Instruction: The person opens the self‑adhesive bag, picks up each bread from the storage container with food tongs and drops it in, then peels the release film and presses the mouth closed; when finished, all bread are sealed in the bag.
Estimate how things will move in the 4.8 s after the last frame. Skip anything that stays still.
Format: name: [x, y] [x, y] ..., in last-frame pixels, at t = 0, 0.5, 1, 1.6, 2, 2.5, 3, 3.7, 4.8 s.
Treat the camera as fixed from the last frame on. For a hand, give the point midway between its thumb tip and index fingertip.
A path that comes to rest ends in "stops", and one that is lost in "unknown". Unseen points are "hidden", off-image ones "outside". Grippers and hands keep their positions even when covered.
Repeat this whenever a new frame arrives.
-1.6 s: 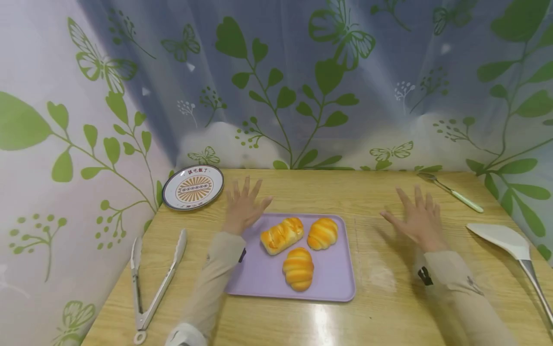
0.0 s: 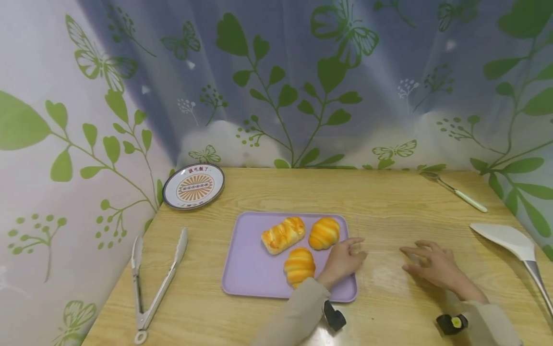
right hand: [396, 254] [396, 253] [398, 252] [404, 250] [417, 253] [417, 255] [420, 252] [420, 253] [429, 242]

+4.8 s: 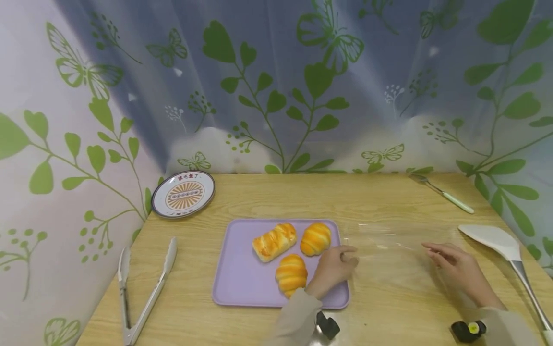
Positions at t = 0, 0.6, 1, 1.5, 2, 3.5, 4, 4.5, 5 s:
white-tipped metal food tongs: [141, 293] [141, 293] [141, 293] [141, 293] [142, 292] [212, 270] [225, 270] [227, 268] [240, 258]
rectangular golden bread: [274, 242] [274, 242] [274, 242] [274, 242] [274, 242] [274, 242] [274, 242] [276, 240] [294, 231]
left hand: [353, 250] [295, 243] [197, 258] [137, 293] [150, 292] [208, 272] [219, 273] [219, 269] [232, 261]

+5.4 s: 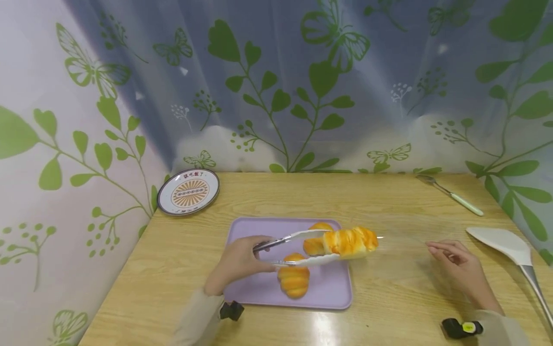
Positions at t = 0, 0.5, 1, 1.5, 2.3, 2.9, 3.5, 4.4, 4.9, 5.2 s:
clear plastic bag: [407, 254] [407, 254] [413, 255] [400, 251] [397, 247] [400, 249] [397, 251] [401, 249] stops
white-tipped metal food tongs: [292, 251] [325, 245] [335, 243] [346, 243] [361, 242] [362, 244] [359, 248] [363, 247] [365, 246] [368, 249]
rectangular golden bread: [350, 242] [385, 244] [393, 243] [403, 244] [414, 242] [409, 247] [409, 250] [419, 248] stops
left hand: [277, 251] [309, 244] [318, 242] [329, 239] [344, 239] [345, 241] [341, 246] [347, 243] stops
right hand: [421, 242] [421, 242] [431, 240] [416, 239] [410, 233] [414, 234] [411, 238] [408, 238] stops

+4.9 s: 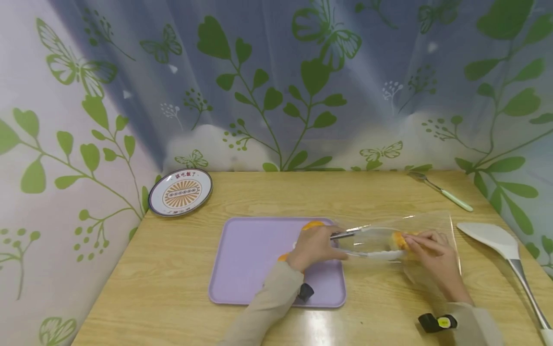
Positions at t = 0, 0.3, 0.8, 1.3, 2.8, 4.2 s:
white-tipped metal food tongs: [359, 244] [362, 246] [361, 248] [364, 247] [255, 255] [251, 278]
striped croissant: [284, 259] [284, 259] [284, 259] [284, 259] [284, 259] [289, 274]
left hand: [343, 240] [344, 242] [343, 244] [346, 243] [245, 258] [239, 277]

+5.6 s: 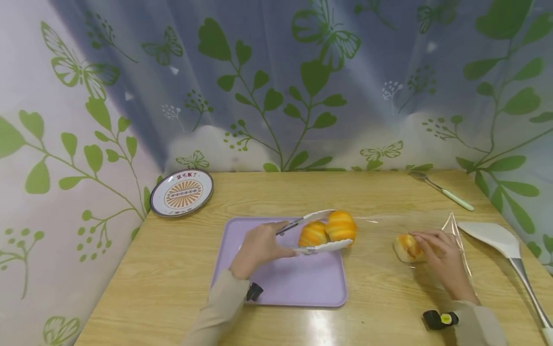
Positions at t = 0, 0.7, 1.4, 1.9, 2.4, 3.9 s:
white-tipped metal food tongs: [304, 236] [311, 243] [313, 245] [318, 248] stops
striped croissant: [341, 228] [346, 236] [348, 238] [352, 243] [353, 245] [350, 251]
left hand: [295, 238] [298, 244] [301, 248] stops
right hand: [407, 233] [408, 233] [407, 234] [396, 238] [399, 234] [392, 239]

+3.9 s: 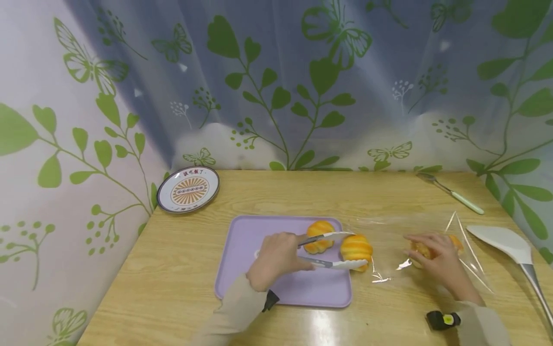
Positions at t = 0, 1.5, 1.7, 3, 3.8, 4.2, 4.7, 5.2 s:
white-tipped metal food tongs: [325, 251] [351, 251] [355, 255] [350, 250] [329, 250] [286, 244] [277, 249] [276, 248]
striped croissant: [356, 252] [388, 248] [393, 251] [387, 246] stops
left hand: [310, 249] [335, 252] [339, 255] [336, 251] [315, 250] [275, 246] [266, 251] [264, 249]

